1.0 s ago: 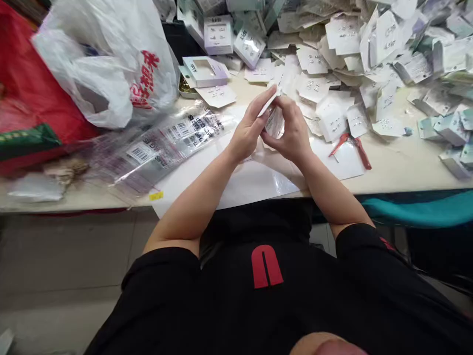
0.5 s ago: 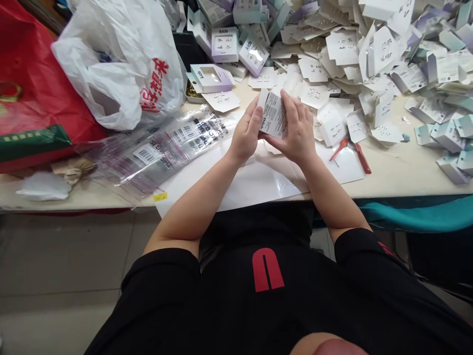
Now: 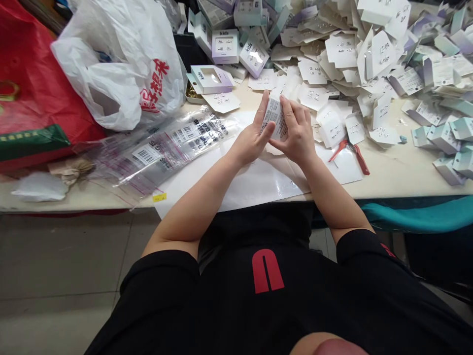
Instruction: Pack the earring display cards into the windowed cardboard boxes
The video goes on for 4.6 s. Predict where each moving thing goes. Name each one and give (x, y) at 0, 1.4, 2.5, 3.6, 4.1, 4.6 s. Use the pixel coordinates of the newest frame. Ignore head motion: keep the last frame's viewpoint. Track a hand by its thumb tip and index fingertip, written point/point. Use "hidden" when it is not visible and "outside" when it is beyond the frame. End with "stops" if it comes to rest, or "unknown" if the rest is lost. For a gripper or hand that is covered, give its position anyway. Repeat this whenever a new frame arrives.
purple and teal windowed box: (274, 117) (256, 104) (260, 104) stops
left hand: (276, 122)/(266, 90) (254, 103)/(269, 94) (233, 96)/(270, 96) (229, 87)/(267, 96) (238, 88)/(269, 98) (228, 86)/(273, 100)
right hand: (262, 137)/(271, 101) (257, 144)/(261, 106) (272, 133)/(275, 105) (273, 136)/(279, 106) stops

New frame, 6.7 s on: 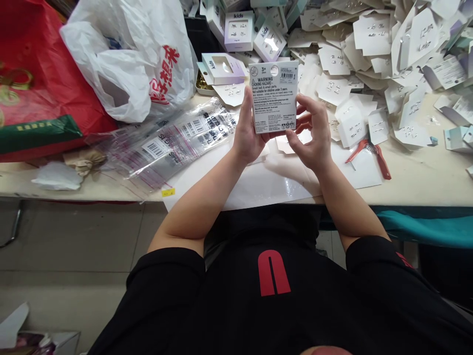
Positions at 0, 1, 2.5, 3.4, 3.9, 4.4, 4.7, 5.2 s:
left hand: (255, 75)/(284, 88) (246, 76)/(284, 88) (250, 76)/(281, 83) stops

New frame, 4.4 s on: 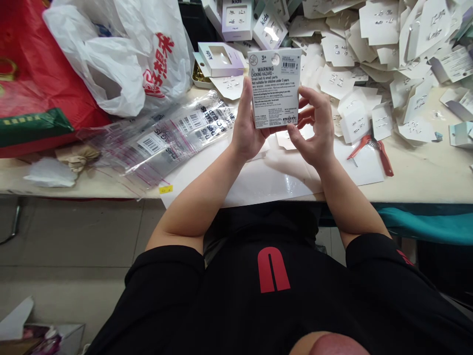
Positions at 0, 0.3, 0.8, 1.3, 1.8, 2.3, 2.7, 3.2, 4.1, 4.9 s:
left hand: (248, 64)/(282, 72) (250, 70)/(279, 73) (248, 68)/(286, 75) (251, 62)/(279, 68) (243, 62)/(287, 73) (257, 64)/(295, 79) (249, 68)/(297, 81) (254, 67)/(294, 85) (243, 69)/(288, 83) (241, 70)/(285, 88)

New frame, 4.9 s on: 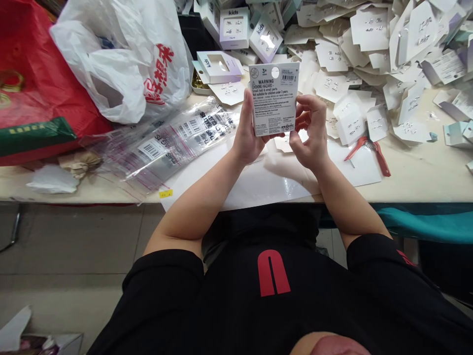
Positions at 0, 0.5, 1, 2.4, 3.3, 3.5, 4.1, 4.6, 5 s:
purple and teal windowed box: (274, 100) (273, 99) (272, 99) (266, 32) hidden hidden hidden hidden hidden
white earring display card: hidden hidden hidden (276, 108) (275, 104) (271, 120) (295, 105) (291, 113) (280, 133)
left hand: (238, 78)/(281, 93) (235, 77)/(278, 89) (231, 76)/(283, 90) (231, 72)/(240, 74) (252, 81)/(258, 90) (265, 103)/(261, 93) (273, 105)/(279, 109) (271, 100)/(271, 91) (274, 105)/(276, 114)
right hand: (285, 132)/(291, 98) (285, 133)/(291, 104) (285, 129)/(289, 95) outside/(279, 42) (279, 121)/(296, 80) (281, 111)/(284, 75) (313, 88)/(272, 98) (303, 96)/(272, 107) (289, 106)/(266, 125)

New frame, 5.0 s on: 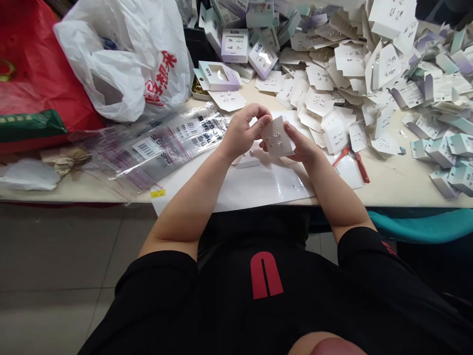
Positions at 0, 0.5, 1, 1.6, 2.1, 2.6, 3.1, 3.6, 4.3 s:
white earring display card: (277, 137) (278, 136) (307, 110) (317, 109) (303, 129) (297, 144) (289, 148) (289, 148) (291, 139)
purple and teal windowed box: (219, 76) (219, 76) (226, 76) (243, 73) (256, 117) (263, 129) (266, 134) (266, 132) (264, 122)
left hand: (270, 114)/(272, 122) (278, 124)/(282, 131) (239, 84)/(218, 66) (257, 100)/(239, 60) (259, 136)/(254, 97) (257, 132)/(264, 107) (259, 129)/(274, 112) (262, 128)/(273, 112) (251, 116)/(265, 103)
right hand: (284, 116)/(262, 132) (282, 117)/(264, 133) (309, 93)/(274, 104) (316, 88)/(276, 103) (292, 104)/(269, 125) (282, 125)/(268, 140) (276, 138)/(267, 148) (278, 133)/(268, 145) (273, 119)/(265, 132)

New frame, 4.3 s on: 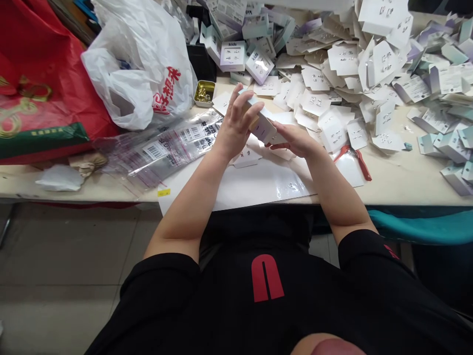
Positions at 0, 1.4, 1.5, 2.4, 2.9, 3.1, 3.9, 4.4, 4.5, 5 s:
white earring display card: (276, 137) (279, 137) (279, 137) (271, 109) hidden hidden hidden hidden hidden hidden
purple and teal windowed box: (260, 124) (261, 123) (260, 124) (253, 112) (263, 120) (261, 124) (266, 132) (255, 122) (259, 121) (262, 126)
left hand: (248, 119)/(259, 106) (254, 121)/(265, 111) (255, 121)/(265, 111) (258, 132)/(248, 91) (271, 140)/(264, 100) (276, 145)/(267, 104) (276, 147)/(276, 114) (254, 116)/(262, 92) (252, 109)/(258, 85) (259, 113)/(269, 99)
right hand: (266, 120)/(261, 133) (268, 126)/(260, 135) (268, 126)/(260, 134) (276, 108)/(279, 122) (264, 123)/(270, 119) (263, 128)/(262, 123) (262, 117)/(258, 124) (264, 133)/(261, 98) (249, 148)/(258, 96) (252, 151)/(259, 106)

